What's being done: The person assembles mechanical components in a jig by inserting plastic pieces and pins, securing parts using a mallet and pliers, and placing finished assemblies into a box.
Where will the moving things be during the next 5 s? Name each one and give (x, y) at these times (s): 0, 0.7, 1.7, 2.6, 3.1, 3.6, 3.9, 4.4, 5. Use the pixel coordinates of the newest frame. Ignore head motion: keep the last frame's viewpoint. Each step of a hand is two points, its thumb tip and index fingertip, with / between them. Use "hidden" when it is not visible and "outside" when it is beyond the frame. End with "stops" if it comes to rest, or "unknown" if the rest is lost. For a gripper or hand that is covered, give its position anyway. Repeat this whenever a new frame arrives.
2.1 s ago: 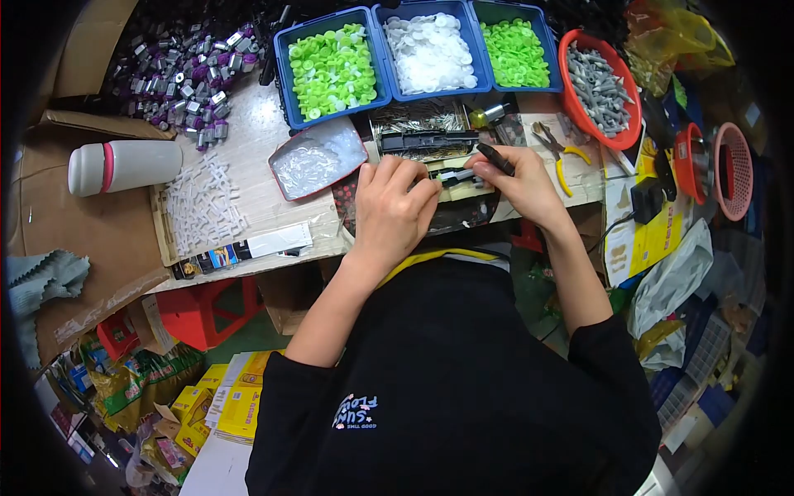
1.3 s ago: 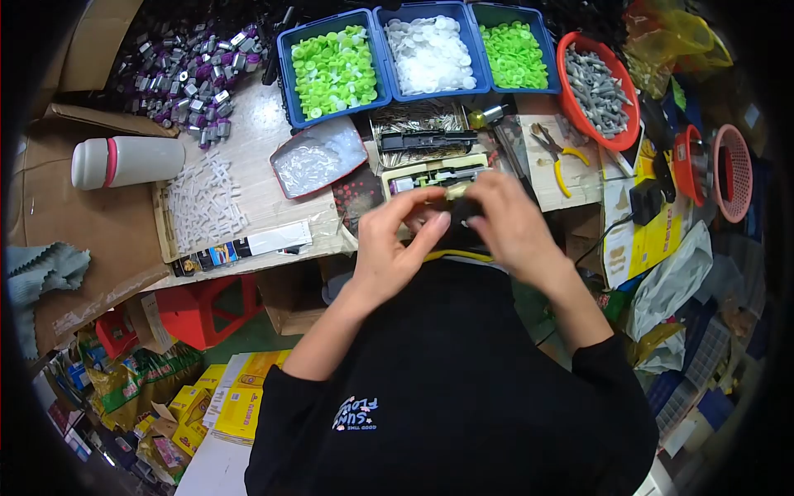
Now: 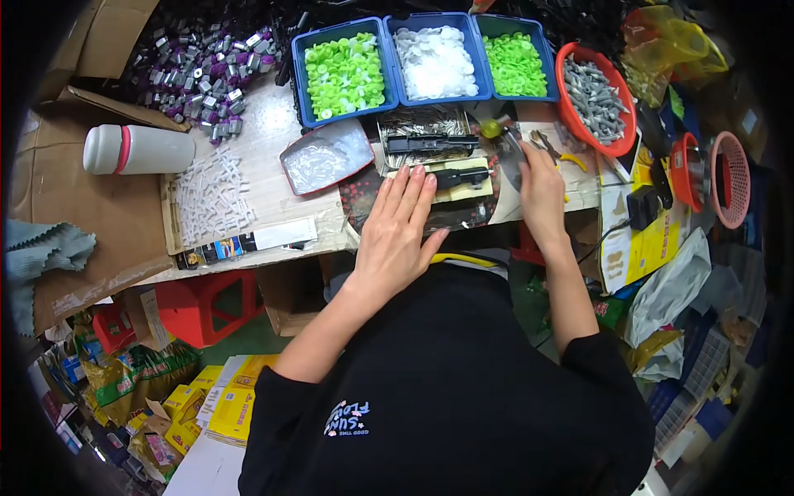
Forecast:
yellow-headed mallet: (512, 149) (500, 190) (457, 191) (426, 177) (405, 199) (504, 158) (506, 177) stops
yellow-handled pliers: (557, 157) (557, 157) (557, 157) (557, 157) (557, 157) (557, 157) (557, 157) (562, 178) (470, 203)
black gearbox housing: (454, 181) (454, 181) (454, 181) (454, 181) (454, 181) (427, 187) (480, 173) (458, 197) (426, 207)
black gearbox cover: (457, 176) (457, 176) (457, 176) (457, 176) (457, 176) (444, 177) (473, 168) (465, 193) (441, 197)
left hand: (445, 226)/(427, 181) (453, 240)/(429, 177) (455, 236)/(400, 166) (465, 230)/(457, 192) (456, 229)/(456, 198) (462, 189)/(464, 179) (459, 182)/(461, 173) (474, 202)/(470, 185) (444, 213)/(440, 191)
right hand: (520, 167)/(521, 144) (506, 207)/(507, 177) (463, 211)/(456, 167) (452, 189)/(430, 152) (437, 210)/(411, 182) (523, 175)/(518, 151) (554, 200)/(568, 187) (565, 193)/(566, 169) (480, 209)/(475, 188)

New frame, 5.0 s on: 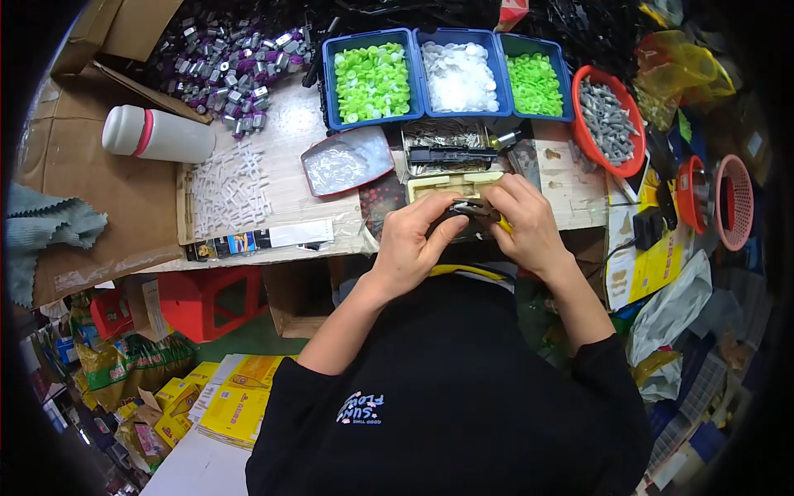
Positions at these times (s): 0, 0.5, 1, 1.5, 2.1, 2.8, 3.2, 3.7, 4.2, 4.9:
yellow-handled pliers: (488, 215) (506, 266) (558, 193) (567, 195) stops
black gearbox housing: (457, 211) (481, 289) (345, 260) hidden hidden hidden hidden hidden hidden hidden
black gearbox cover: (459, 207) (481, 286) (343, 259) hidden hidden hidden hidden hidden hidden hidden
assembled black gearbox: (452, 155) (452, 155) (452, 155) (445, 154) (341, 291) (259, 195) hidden hidden hidden hidden
left hand: (462, 222)/(458, 201) (486, 306)/(489, 309) (365, 269)/(372, 261) (330, 284)/(331, 287) (327, 300)/(345, 287) (250, 199)/(255, 190) (263, 243)/(262, 241) (371, 254)/(366, 245) (349, 248)/(343, 252) (320, 312)/(314, 301)
right hand: (494, 221)/(491, 200) (491, 239)/(506, 229) (554, 198)/(564, 183) (481, 161)/(477, 146) (383, 273)/(373, 272) (414, 259)/(395, 254) (408, 256)/(388, 253) (503, 268)/(492, 266) (501, 292)/(502, 281) (543, 297)/(540, 285)

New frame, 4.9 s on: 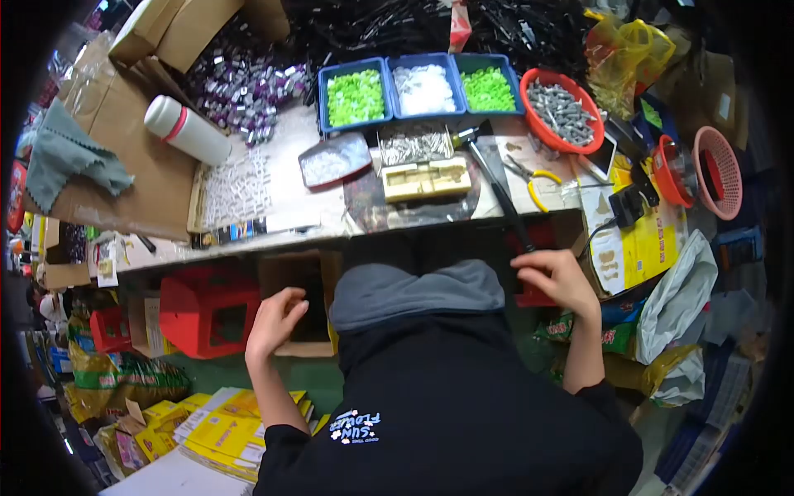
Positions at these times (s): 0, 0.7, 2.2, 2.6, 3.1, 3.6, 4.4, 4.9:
black gearbox housing: hidden hidden outside outside (468, 43) (428, 185) (425, 178) (430, 176)
black gearbox housing: hidden hidden hidden hidden hidden hidden (448, 185) (417, 208)
small silver and purple motor: hidden hidden hidden hidden hidden hidden (265, 139) (302, 162)
left hand: (306, 304)/(302, 296) (303, 152)/(305, 150) (279, 168)/(282, 164) (268, 160)/(269, 155) (282, 144)/(276, 137) (281, 157)/(289, 145) (397, 200)/(399, 184) (276, 154)/(277, 141)
right hand: (522, 273)/(518, 263) (418, 45)/(407, 30) outside (397, 4)/outside (457, 44)/(445, 33) (469, 210)/(439, 173) (454, 191)/(443, 151) (438, 215)/(428, 202)

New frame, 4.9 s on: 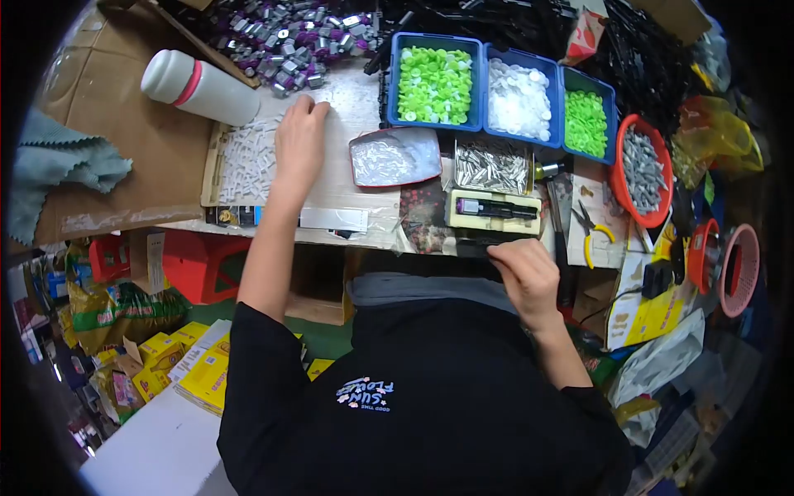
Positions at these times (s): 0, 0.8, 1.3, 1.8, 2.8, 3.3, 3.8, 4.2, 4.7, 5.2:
black gearbox housing: (481, 249) (451, 236) (448, 236) (448, 236) (490, 243) stops
small silver and purple motor: (358, 160) (435, 233) (434, 233) (433, 233) hidden hidden hidden hidden hidden hidden
green plastic gear: hidden hidden hidden hidden hidden hidden hidden (468, 81) (516, 155) (520, 159)
left hand: (318, 122)/(322, 106) (427, 242)/(435, 231) (418, 244)/(432, 231) (411, 247)/(429, 232) (483, 164)/(483, 160) (497, 173)/(499, 169) (497, 172)/(498, 167) (502, 165)/(501, 160) (515, 167)/(515, 170) (516, 170)/(514, 173)
right hand: (499, 259)/(496, 248) (471, 248)/(464, 237) (472, 251)/(462, 237) (458, 251)/(450, 233) (403, 91)/(402, 83) (441, 119)/(429, 109) (427, 87)/(416, 82) (470, 87)/(467, 77) (521, 153)/(513, 143) (526, 157)/(517, 149)

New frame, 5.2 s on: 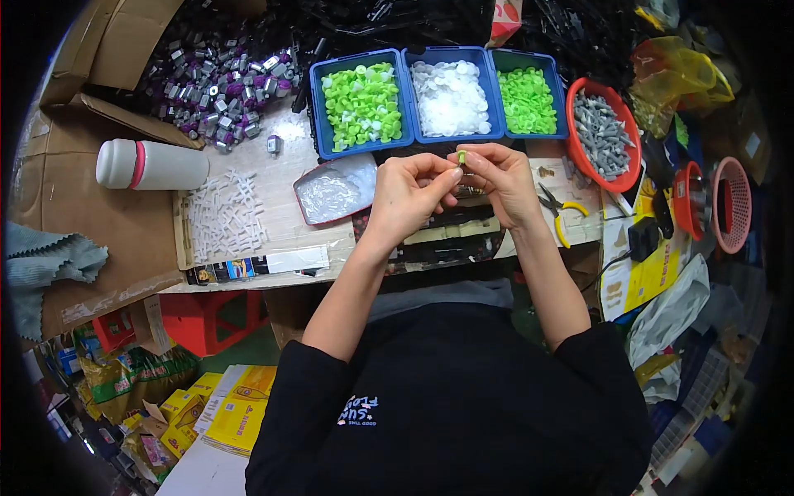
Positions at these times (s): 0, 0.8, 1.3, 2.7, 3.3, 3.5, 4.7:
green plastic gear: (462, 159) (476, 170) (458, 180) (439, 221) (428, 195) (429, 199) (437, 218)
small metal pin: (460, 170) (451, 164) (457, 188) (441, 224) (427, 189) (432, 201) hidden
white plastic gear: hidden hidden hidden hidden (441, 102) (437, 195) hidden
left hand: (457, 172)/(458, 176) (445, 166)/(439, 164) (454, 193)/(453, 195) (439, 224)/(432, 222) (420, 192)/(429, 189) (428, 204)/(435, 205) (424, 212)/(423, 204)
right hand: (467, 156)/(457, 150) (482, 167)/(479, 163) (464, 173)/(460, 171) (453, 180)/(462, 159) (440, 110)/(442, 107) (444, 197)/(441, 192) (457, 222)/(457, 216)

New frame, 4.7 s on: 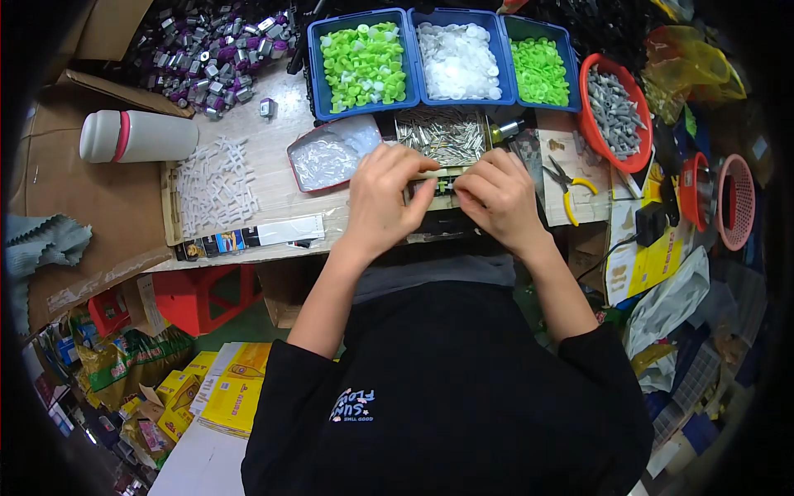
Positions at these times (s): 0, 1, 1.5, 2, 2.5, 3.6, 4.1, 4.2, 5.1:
green plastic gear: hidden hidden hidden (507, 69) (469, 155) (474, 184) (452, 187) (453, 187) hidden
small metal pin: hidden hidden hidden (462, 140) (468, 165) (470, 182) hidden hidden hidden
left hand: (429, 180)/(428, 170) (448, 157)/(452, 150) (446, 143)/(446, 146) (459, 142)/(459, 146) (466, 170)/(467, 175) (469, 181)/(455, 195) (437, 160)/(441, 154) (438, 164)/(444, 157) (456, 197)/(457, 185)
right hand: (464, 192)/(464, 185) (459, 195)/(458, 186) (546, 62)/(547, 56) (513, 80)/(506, 72) (476, 145)/(464, 146) (479, 198)/(478, 189) (464, 187)/(468, 182) (465, 189)/(468, 184) (493, 145)/(507, 132)

